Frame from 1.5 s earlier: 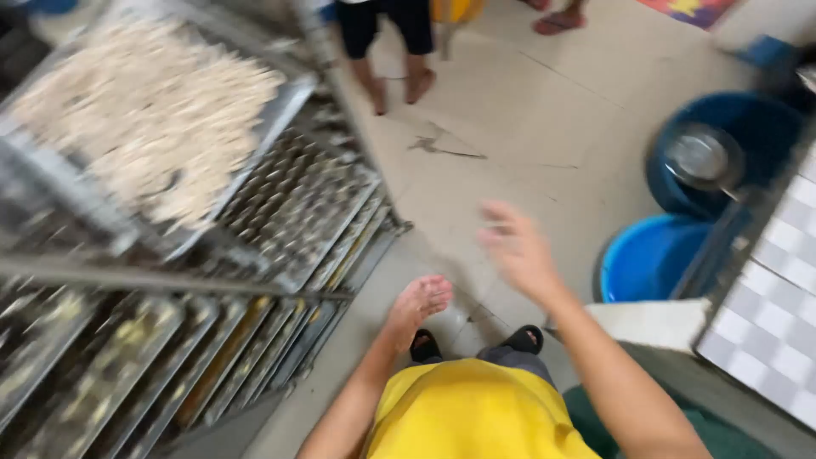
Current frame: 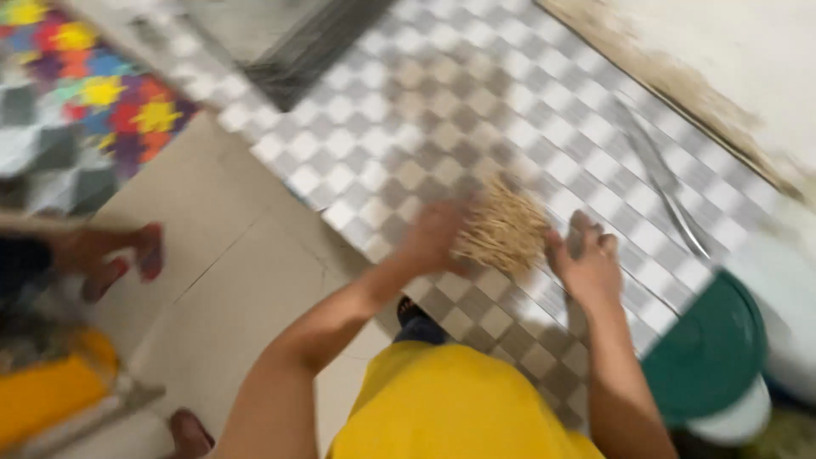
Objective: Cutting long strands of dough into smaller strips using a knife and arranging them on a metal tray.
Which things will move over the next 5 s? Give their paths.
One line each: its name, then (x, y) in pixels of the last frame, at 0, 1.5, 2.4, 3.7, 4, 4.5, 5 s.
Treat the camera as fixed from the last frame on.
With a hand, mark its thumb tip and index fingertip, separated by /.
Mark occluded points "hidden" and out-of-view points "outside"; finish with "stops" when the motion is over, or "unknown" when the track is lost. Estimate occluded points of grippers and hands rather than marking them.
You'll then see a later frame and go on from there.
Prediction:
pile of short dough strips: (505, 229) (501, 183) outside hidden hidden hidden outside
left hand: (471, 274)/(466, 214) (471, 152)/(465, 143) (268, 18)/outside (593, 295)/(596, 245) (576, 304)/(568, 286) (604, 308)/(587, 300) (405, 288)/(398, 291)
right hand: (547, 235)/(573, 220) (513, 149)/(492, 152) outside (629, 354)/(644, 334) (622, 377)/(636, 358) (594, 300)/(576, 293) (509, 164)/(509, 170)

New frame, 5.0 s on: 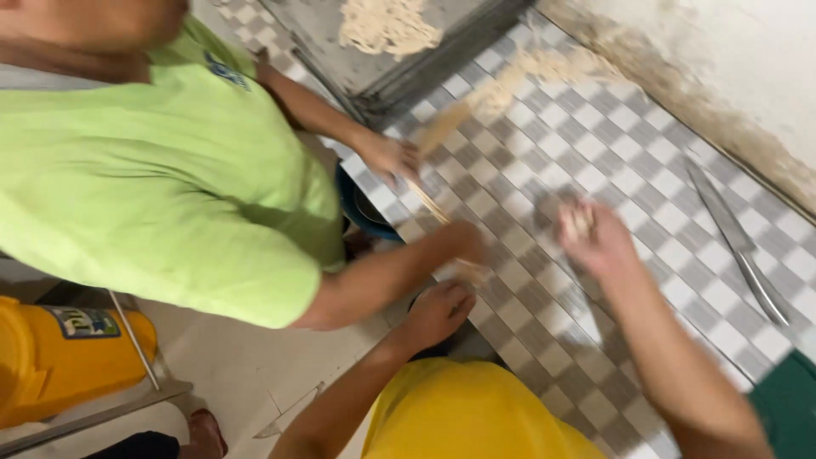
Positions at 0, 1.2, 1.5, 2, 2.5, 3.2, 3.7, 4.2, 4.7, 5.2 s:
steel kitchen knife: (737, 242) (737, 242) (737, 242) (703, 278) (619, 299) (584, 308) (619, 280) (630, 332) (630, 300) (623, 327)
long bundle of dough strands: (491, 96) (534, 198) (533, 224) (531, 229) (525, 234) (542, 195) (530, 200) (554, 224) (551, 216) (546, 212)
left hand: (475, 302)/(466, 305) (566, 272)/(583, 228) (557, 285)/(561, 273) (592, 289)/(600, 268) (599, 308)/(597, 299) (577, 254)/(583, 233) (545, 318)/(552, 307) (571, 310)/(598, 268) (564, 334)/(577, 331) (549, 274)/(553, 266)
right hand: (582, 203)/(583, 207) (612, 311)/(609, 304) (696, 291)/(707, 268) (701, 294)/(708, 295) (610, 331)/(622, 332) (579, 319)/(586, 325) (610, 286)/(620, 292) (626, 344)/(632, 338) (627, 309)/(634, 316) (616, 333)/(614, 339)

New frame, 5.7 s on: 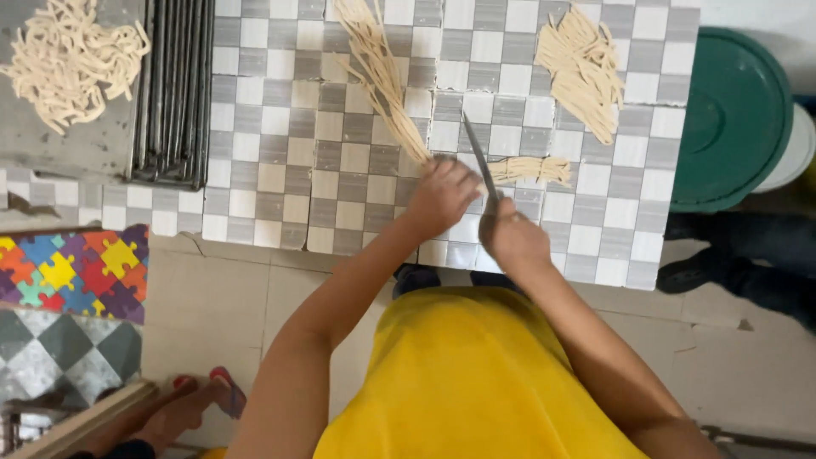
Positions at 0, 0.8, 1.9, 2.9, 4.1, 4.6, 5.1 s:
steel kitchen knife: (492, 198) (494, 181) (542, 208) (594, 138) (663, 82) (606, 124) (630, 114)
long bundle of dough strands: (402, 125) (398, 118) (430, 135) (506, 181) (579, 93) (480, 154) (470, 131)
left hand: (479, 193)/(480, 179) (471, 169)/(466, 134) (472, 190)/(476, 158) (492, 214)/(482, 151) (484, 233)/(456, 166) (535, 199)/(501, 136) (365, 44)/(313, 11)
right hand: (490, 228)/(500, 221) (491, 200)/(502, 196) (533, 229)/(542, 234) (584, 162)/(584, 166) (664, 98)/(671, 101) (611, 135)/(622, 142) (492, 201)/(553, 137)

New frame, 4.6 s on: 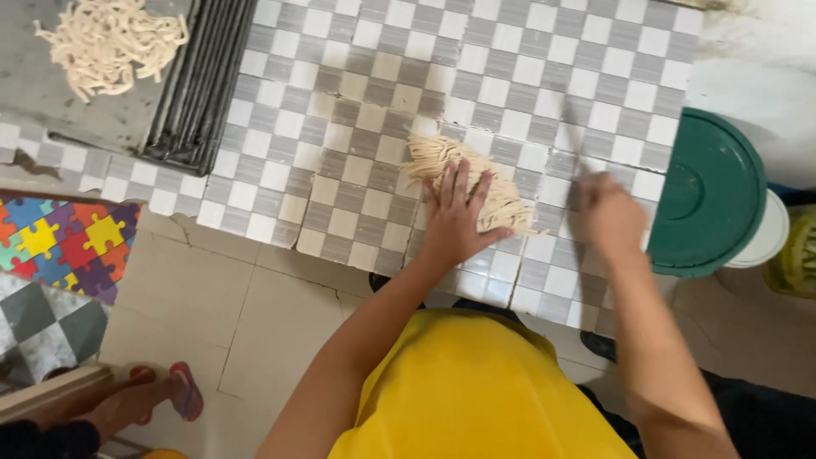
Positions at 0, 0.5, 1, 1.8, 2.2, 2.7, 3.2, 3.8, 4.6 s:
steel kitchen knife: (587, 176) (609, 171) stops
long bundle of dough strands: (469, 185) (463, 163) (463, 163) (467, 159) (485, 67) (454, 176) (472, 125) (462, 218) (486, 200)
left hand: (511, 232)/(488, 170) (377, 70)/(336, 33) outside (469, 162)/(455, 104) (474, 49)/(459, 13) (461, 212)/(426, 162) (452, 83)/(457, 48) (460, 198)/(453, 167) (522, 242)/(506, 189)
right hand: (588, 186)/(598, 194) (470, 226)/(530, 176) (428, 194)/(470, 136) (464, 154)/(477, 105) (514, 49)/outside (436, 172)/(446, 141) (479, 74)/(477, 46) (458, 197)/(456, 170) (498, 219)/(506, 182)

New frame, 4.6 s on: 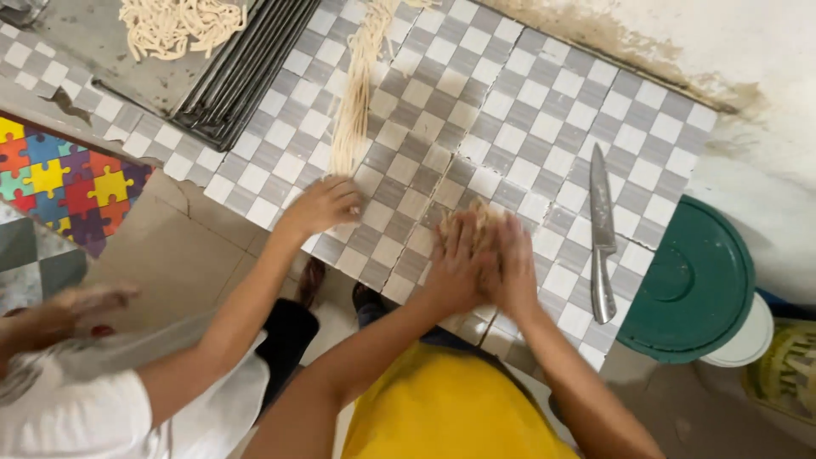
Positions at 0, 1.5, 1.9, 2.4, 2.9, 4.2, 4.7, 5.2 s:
steel kitchen knife: (602, 235) (580, 277) (560, 277) (507, 246) (524, 222) (486, 245) (483, 222) (519, 255)
long bundle of dough strands: (478, 236) (531, 95) stops
long bundle of dough strands: (360, 83) (459, 171) (446, 158) (446, 156) (430, 158) (448, 195) (419, 189) (462, 229)
left hand: (502, 282)/(496, 227) (483, 201)/(490, 172) (452, 336)/(486, 329) (481, 210)/(497, 179) (489, 248)/(499, 241) (439, 206)/(447, 186) (446, 240)/(450, 234) (422, 223)/(431, 191)
right hand: (484, 255)/(499, 221) (560, 294)/(566, 290) (550, 282)/(546, 291) (495, 253)/(503, 259) (510, 224)/(521, 232) (465, 247)/(471, 252) (456, 228)/(484, 219) (499, 270)/(503, 274)

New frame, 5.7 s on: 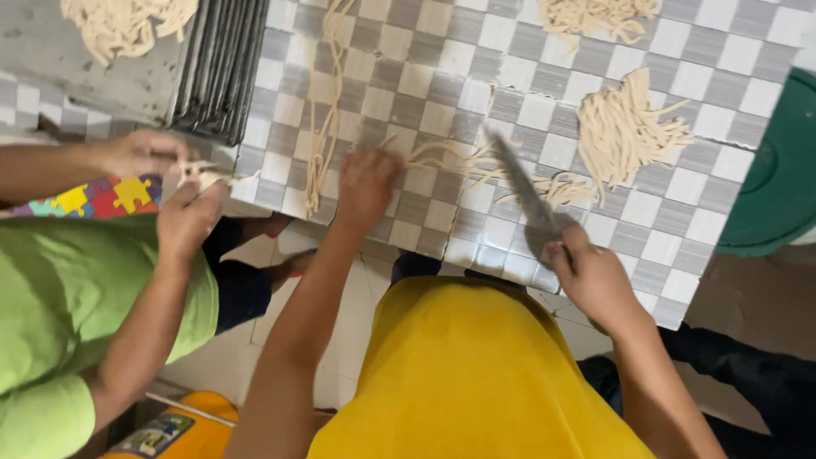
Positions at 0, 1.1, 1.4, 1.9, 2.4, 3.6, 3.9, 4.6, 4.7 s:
steel kitchen knife: (541, 217) (577, 189) (693, 234) (716, 219) (623, 175) (583, 152) (633, 169) (589, 144) (610, 140)
long bundle of dough strands: (625, 134) (625, 134) (648, 131) (665, 34) stops
few thin dough strands: (325, 115) (325, 115) (325, 115) (325, 115) (363, 126) (457, 132) (464, 149) (472, 154) (504, 175)
left hand: (394, 169)/(397, 169) (476, 203)/(445, 130) (638, 238)/(639, 160) (542, 79)/(545, 74) (417, 182)/(403, 169) (542, 199)/(553, 195) (521, 224)/(525, 170) (547, 193)/(547, 189) (544, 215)/(552, 149)
right hand: (546, 253)/(557, 249) (567, 213)/(577, 221) (673, 260)/(679, 276) (698, 260)/(708, 273) (619, 211)/(628, 207) (576, 173)/(590, 167) (625, 199)/(631, 204) (582, 164)/(594, 164) (602, 164)/(613, 167)

